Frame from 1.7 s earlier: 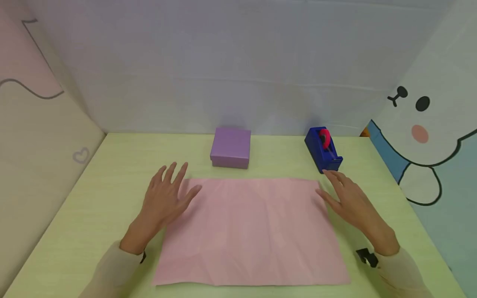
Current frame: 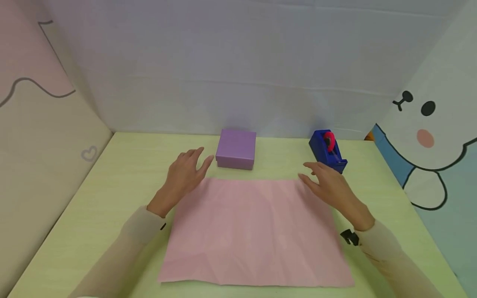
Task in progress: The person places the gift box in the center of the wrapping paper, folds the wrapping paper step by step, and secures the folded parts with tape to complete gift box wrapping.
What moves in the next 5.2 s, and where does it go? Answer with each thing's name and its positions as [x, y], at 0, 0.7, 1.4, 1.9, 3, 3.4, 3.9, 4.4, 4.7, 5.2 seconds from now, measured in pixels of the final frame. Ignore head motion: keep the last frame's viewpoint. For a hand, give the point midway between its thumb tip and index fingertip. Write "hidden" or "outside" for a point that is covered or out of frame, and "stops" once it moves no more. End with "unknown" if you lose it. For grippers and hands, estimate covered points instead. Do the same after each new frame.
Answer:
left hand: [206, 153] [209, 149] [214, 145] [219, 142] [227, 142] [228, 144] [228, 144] [229, 143] [230, 144] [233, 143]
right hand: [302, 171] [292, 165] [280, 160] [271, 156] [254, 151] [250, 149] stops

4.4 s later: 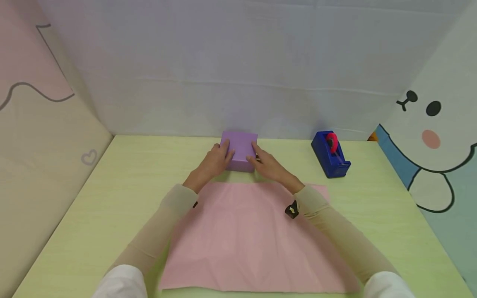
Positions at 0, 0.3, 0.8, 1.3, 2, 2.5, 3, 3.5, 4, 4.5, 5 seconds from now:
purple square gift box: [239, 151] [240, 151] [243, 148] [244, 149] [248, 156] [249, 162] [251, 169] [252, 174] [253, 183] [254, 194] [255, 204]
left hand: [230, 145] [231, 147] [234, 145] [235, 147] [238, 154] [239, 161] [241, 169] [242, 176] [242, 186] [243, 196] [243, 207]
right hand: [250, 149] [250, 149] [252, 149] [255, 151] [259, 158] [261, 164] [263, 172] [264, 179] [266, 187] [266, 197] [268, 207]

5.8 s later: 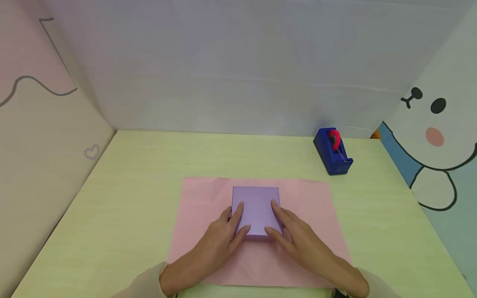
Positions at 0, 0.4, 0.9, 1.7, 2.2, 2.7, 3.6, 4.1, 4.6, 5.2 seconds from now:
left hand: [244, 216] [245, 217] [246, 221] [245, 219] [237, 215] [236, 216] [251, 227] stops
right hand: [268, 215] [269, 218] [270, 221] [269, 219] [270, 219] [269, 219] [282, 213] [294, 208] [308, 205] [321, 203]

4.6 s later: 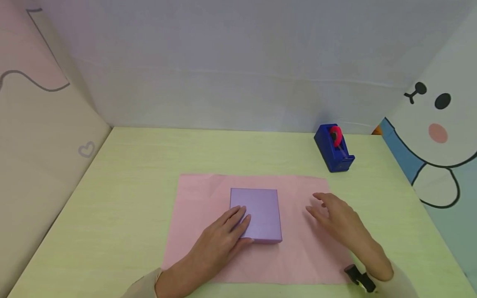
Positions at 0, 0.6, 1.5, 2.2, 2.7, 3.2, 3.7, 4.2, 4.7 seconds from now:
right hand: [309, 203] [322, 201] [330, 199] [330, 203] [331, 209] [333, 205] [329, 202] [315, 198] [300, 198]

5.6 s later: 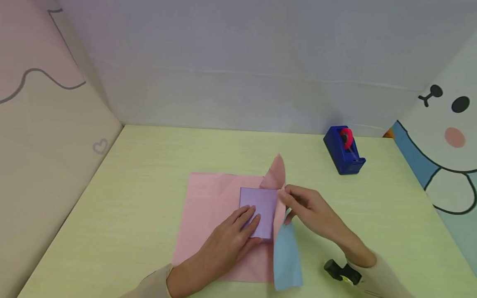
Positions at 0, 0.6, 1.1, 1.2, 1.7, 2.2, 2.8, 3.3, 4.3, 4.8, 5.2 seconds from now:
left hand: [259, 229] [253, 225] [251, 230] [252, 229] [250, 218] [252, 223] [252, 222] [253, 219] [236, 211] [220, 212] [205, 214]
right hand: [280, 202] [262, 204] [262, 216] [263, 219] [263, 222] [274, 198] [277, 199] [272, 204] [276, 216] stops

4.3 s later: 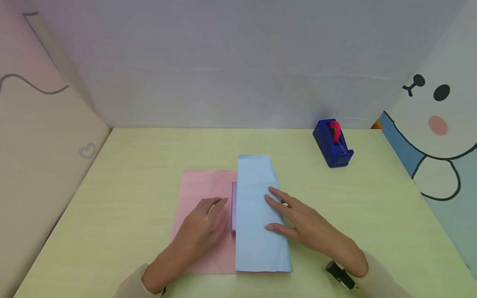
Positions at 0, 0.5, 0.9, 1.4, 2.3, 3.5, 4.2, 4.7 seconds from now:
pink and blue wrapping paper: [241, 218] [241, 218] [241, 217] [241, 218] [241, 217] [244, 216] [252, 214] [255, 214]
left hand: [225, 209] [210, 211] [196, 214] [181, 213] [180, 205] [199, 199] [224, 195] [241, 193]

